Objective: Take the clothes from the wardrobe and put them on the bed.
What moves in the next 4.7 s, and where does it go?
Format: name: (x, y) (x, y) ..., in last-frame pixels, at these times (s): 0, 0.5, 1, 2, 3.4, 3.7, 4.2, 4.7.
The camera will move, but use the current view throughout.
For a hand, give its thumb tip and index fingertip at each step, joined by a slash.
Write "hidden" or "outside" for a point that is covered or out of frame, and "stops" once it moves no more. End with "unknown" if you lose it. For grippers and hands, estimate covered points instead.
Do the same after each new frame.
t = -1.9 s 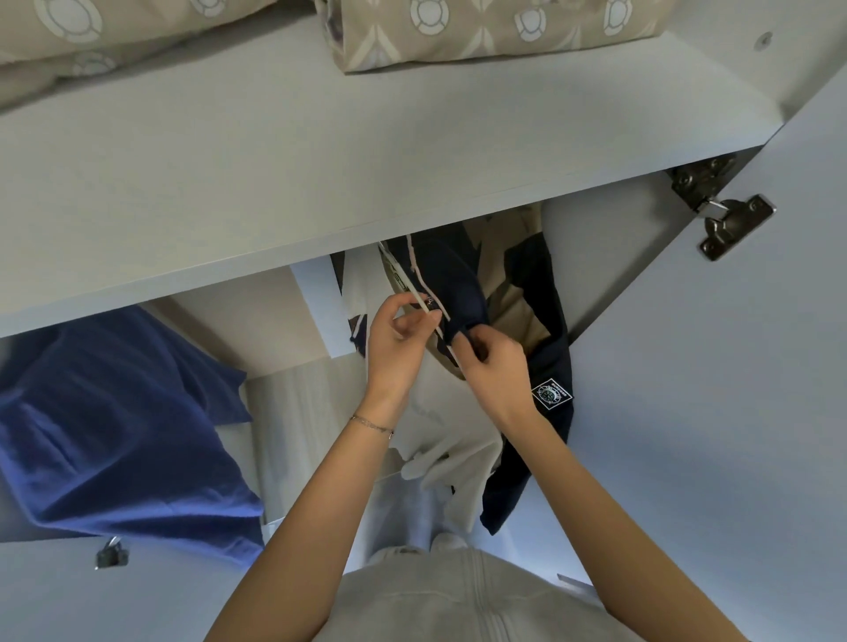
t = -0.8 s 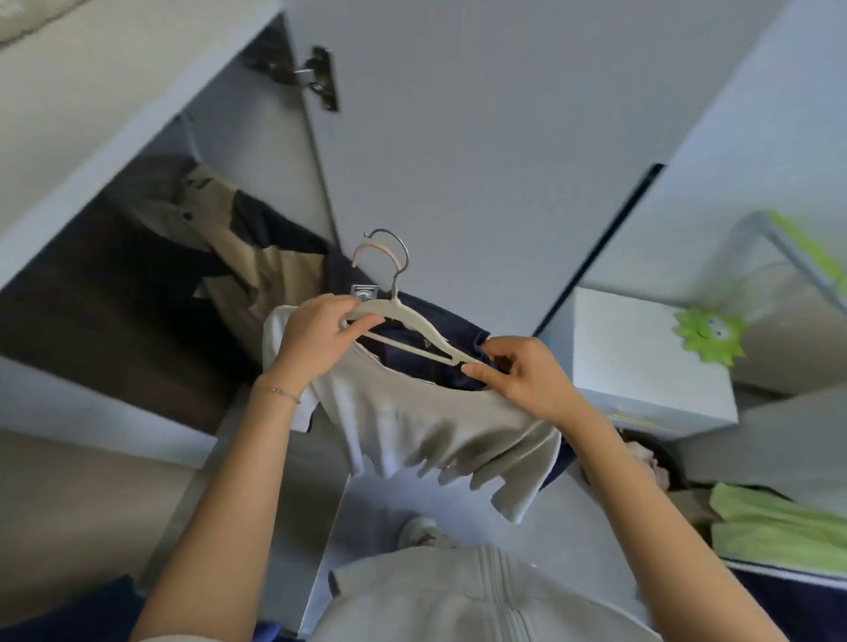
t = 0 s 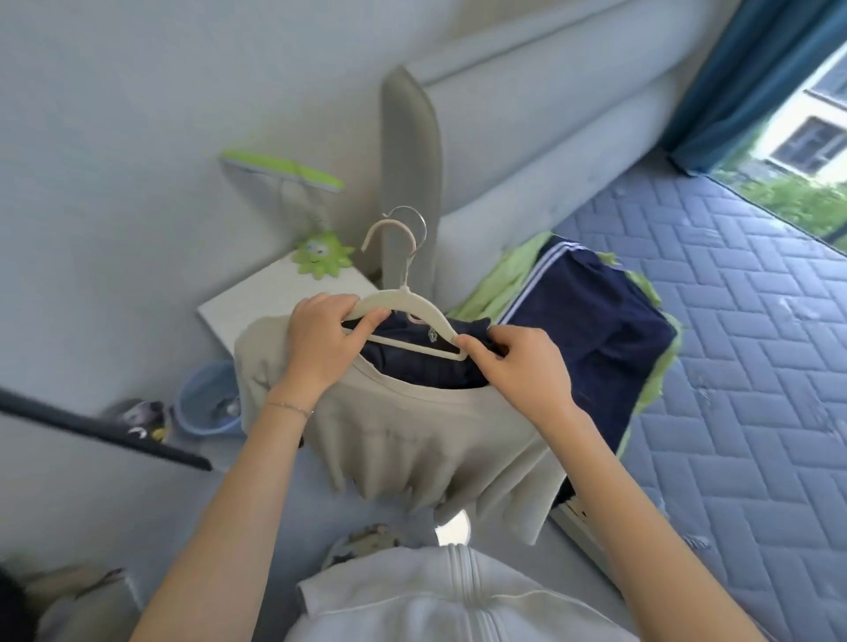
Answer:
white T-shirt and navy top on hangers: (410, 421) (546, 330) (620, 257) (568, 317) (582, 293) (582, 293) hidden hidden
left hand: (392, 304)/(355, 326) (576, 226)/(539, 243) (685, 151)/(646, 167) (617, 242)/(606, 247) (469, 213)/(452, 194) (335, 294)/(298, 283) outside outside
right hand: (468, 332)/(513, 363) (629, 263)/(666, 297) (731, 185)/(759, 208) (651, 268)/(655, 279) (530, 219)/(522, 196) (412, 260)/(391, 231) (111, 493)/(44, 465) outside

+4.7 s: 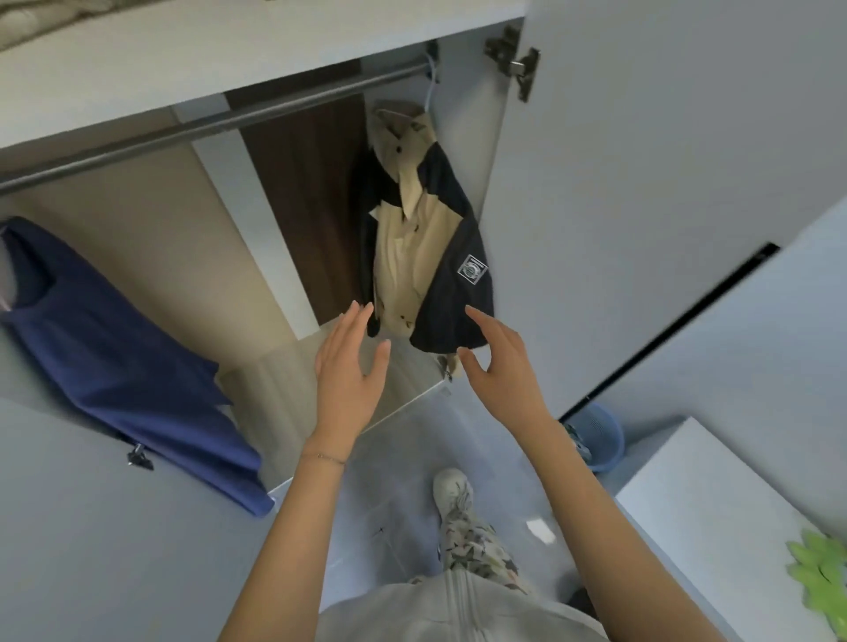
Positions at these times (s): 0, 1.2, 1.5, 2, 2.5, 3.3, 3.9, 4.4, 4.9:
tan and black jacket on a white hanger: (423, 245) (421, 261) (420, 261) (418, 264) (378, 293) (320, 325) (330, 315) (381, 327) (445, 351)
blue blouse on a pink hanger: (126, 364) (126, 364) (126, 364) (126, 364) (126, 364) (141, 368) (198, 353) (322, 331) (378, 315)
left hand: (386, 338)/(370, 303) (361, 218)/(338, 200) (352, 222)/(331, 204) (331, 226)/(309, 208) (225, 246)/(196, 227) (29, 276)/(36, 275) (142, 248)/(144, 238) (296, 238)/(292, 228) (359, 213)/(355, 215)
right hand: (464, 348)/(470, 306) (435, 167)/(441, 178) (436, 165)/(437, 175) (419, 161)/(426, 178) (349, 202)/(363, 218) (284, 234)/(310, 257) (288, 224)/(306, 247) (329, 226)/(347, 244) (373, 232)/(396, 247)

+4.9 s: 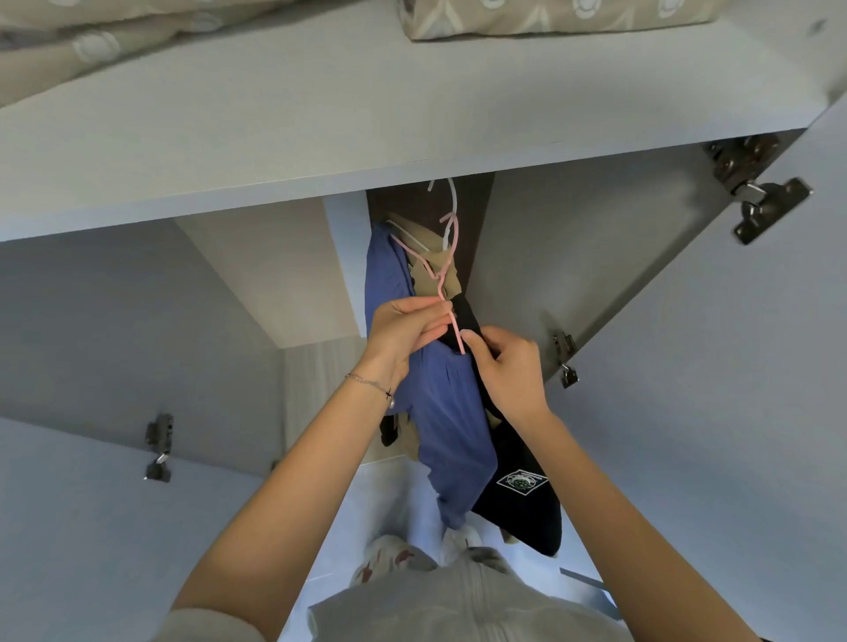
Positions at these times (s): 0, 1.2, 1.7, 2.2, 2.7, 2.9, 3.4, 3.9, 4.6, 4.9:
tan and black jacket on a white hanger: (503, 443) (537, 441) outside outside hidden hidden hidden hidden outside outside
blue blouse on a pink hanger: (439, 397) (477, 496) outside outside outside hidden hidden outside outside outside
left hand: (451, 307)/(446, 302) (564, 392)/(527, 368) outside unknown
right hand: (460, 337)/(482, 365) (563, 500)/(566, 549) outside unknown

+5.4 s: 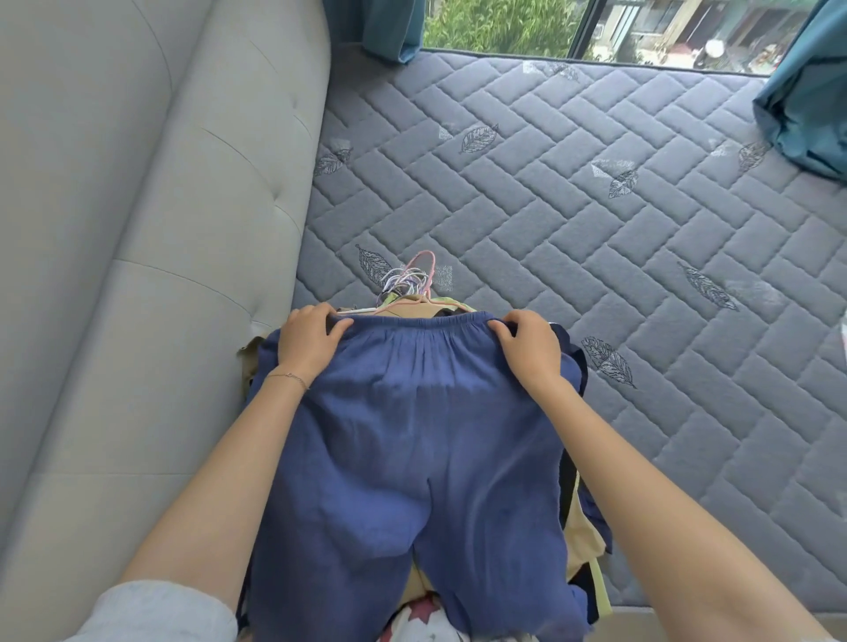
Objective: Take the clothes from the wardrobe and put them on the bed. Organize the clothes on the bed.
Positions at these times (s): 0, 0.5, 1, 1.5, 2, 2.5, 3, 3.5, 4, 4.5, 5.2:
blue blouse on a pink hanger: (421, 457) (404, 543) outside outside outside outside outside outside (737, 464) (684, 457) (718, 453)
left hand: (345, 321)/(331, 327) (276, 341)/(279, 347) (261, 563)/(274, 538) outside outside outside outside outside (686, 348)/(686, 357) (638, 353)/(632, 343) outside/(836, 445)
right hand: (496, 321)/(503, 339) (523, 408)/(510, 397) outside unknown

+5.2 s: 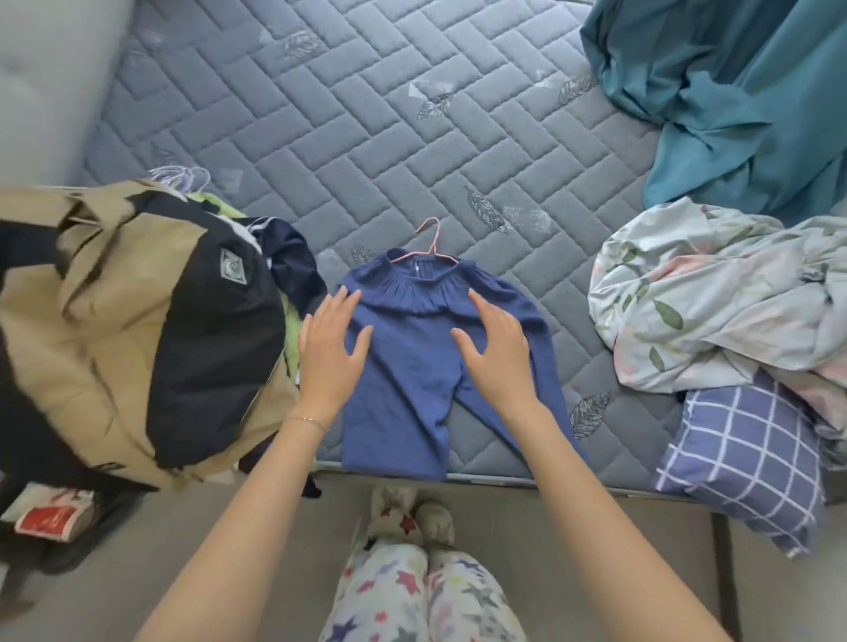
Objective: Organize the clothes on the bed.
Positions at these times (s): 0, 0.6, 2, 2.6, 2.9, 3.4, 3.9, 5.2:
tan and black jacket on a white hanger: (126, 331) (126, 331) (126, 331) (214, 360) (197, 335) (131, 330) (66, 366) (367, 624)
left hand: (366, 334)/(355, 298) (231, 490)/(196, 444) (15, 216)/(7, 197) (61, 197)/(68, 200) (29, 181)/(28, 163) outside outside (284, 619)/(225, 622)
right hand: (454, 337)/(472, 300) (360, 475)/(371, 407) (91, 225)/(108, 196) (135, 202)/(185, 213) (111, 180)/(141, 195) outside outside outside

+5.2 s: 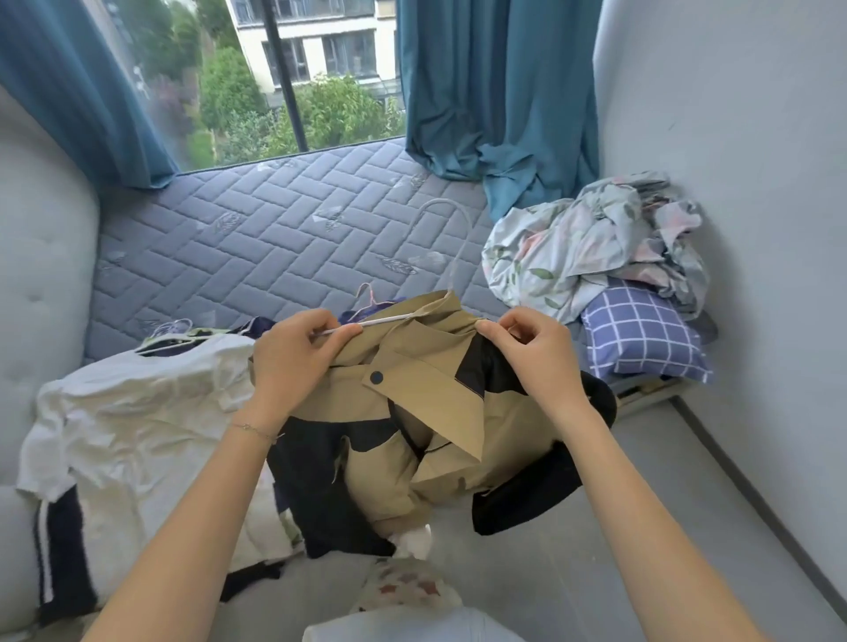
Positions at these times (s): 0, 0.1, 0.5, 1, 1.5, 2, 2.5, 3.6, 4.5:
tan and black jacket on a white hanger: (417, 424) (448, 415) (530, 371) (567, 329) (547, 308) (510, 362) (506, 369) (505, 316) (505, 316)
left hand: (365, 321)/(345, 342) (404, 312)/(385, 333) (507, 265)/(495, 281) (555, 215)/(543, 234) (532, 187)/(525, 201) (470, 261)/(466, 264) (468, 284)/(457, 270) (390, 440)/(349, 431) (72, 491)/(21, 486)
right hand: (488, 318)/(508, 344) (526, 308)/(546, 333) (616, 256)/(632, 277) (653, 188)/(673, 204) (600, 163)/(612, 175) (516, 244)/(521, 253) (506, 254)/(503, 246) (426, 387)/(405, 356) (159, 413)/(133, 385)

